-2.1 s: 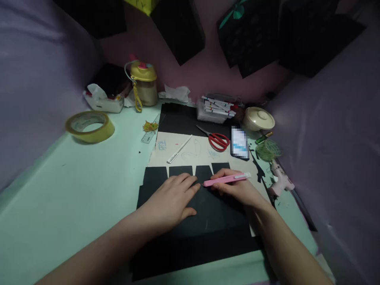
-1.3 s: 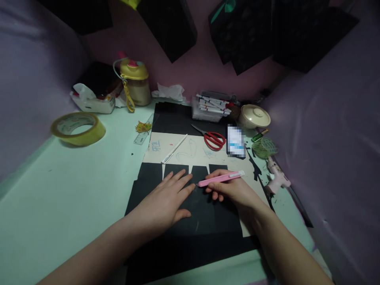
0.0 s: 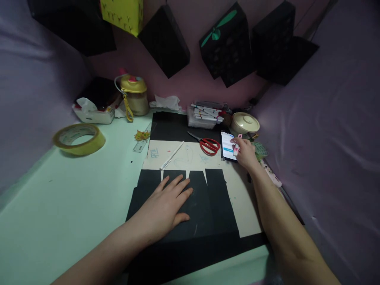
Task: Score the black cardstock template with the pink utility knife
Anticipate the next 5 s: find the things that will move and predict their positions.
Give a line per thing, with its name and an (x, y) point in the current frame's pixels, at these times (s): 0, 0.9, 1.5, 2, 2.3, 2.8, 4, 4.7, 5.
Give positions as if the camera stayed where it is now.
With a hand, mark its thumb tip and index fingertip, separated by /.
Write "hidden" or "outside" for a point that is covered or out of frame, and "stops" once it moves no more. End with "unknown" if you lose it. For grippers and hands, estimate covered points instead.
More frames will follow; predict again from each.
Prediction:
pink utility knife: (237, 146) (236, 144) (240, 143) (244, 144) (251, 143) (222, 171) (216, 176) (213, 175) (212, 175)
right hand: (235, 148)/(231, 141) (232, 145)/(230, 138) (237, 142)/(234, 136) (241, 141)/(238, 138) (245, 139)/(244, 136) (209, 164)/(205, 163) (203, 175)/(203, 175) (200, 177)/(203, 179) (199, 177)/(202, 180)

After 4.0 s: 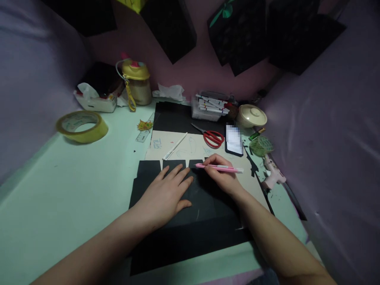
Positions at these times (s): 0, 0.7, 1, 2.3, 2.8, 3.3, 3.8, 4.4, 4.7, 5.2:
pink utility knife: (219, 168) (217, 166) (216, 166) (215, 166) (215, 166) (259, 149) (243, 138) (249, 140) (248, 141) (247, 142)
right hand: (206, 166)/(205, 166) (202, 168)/(206, 171) (202, 168)/(205, 171) (201, 168)/(205, 171) (202, 169)/(204, 171) (246, 139)/(241, 135) (239, 142)/(235, 134) (246, 140)/(243, 134) (245, 143)/(241, 136) (245, 143)/(240, 137)

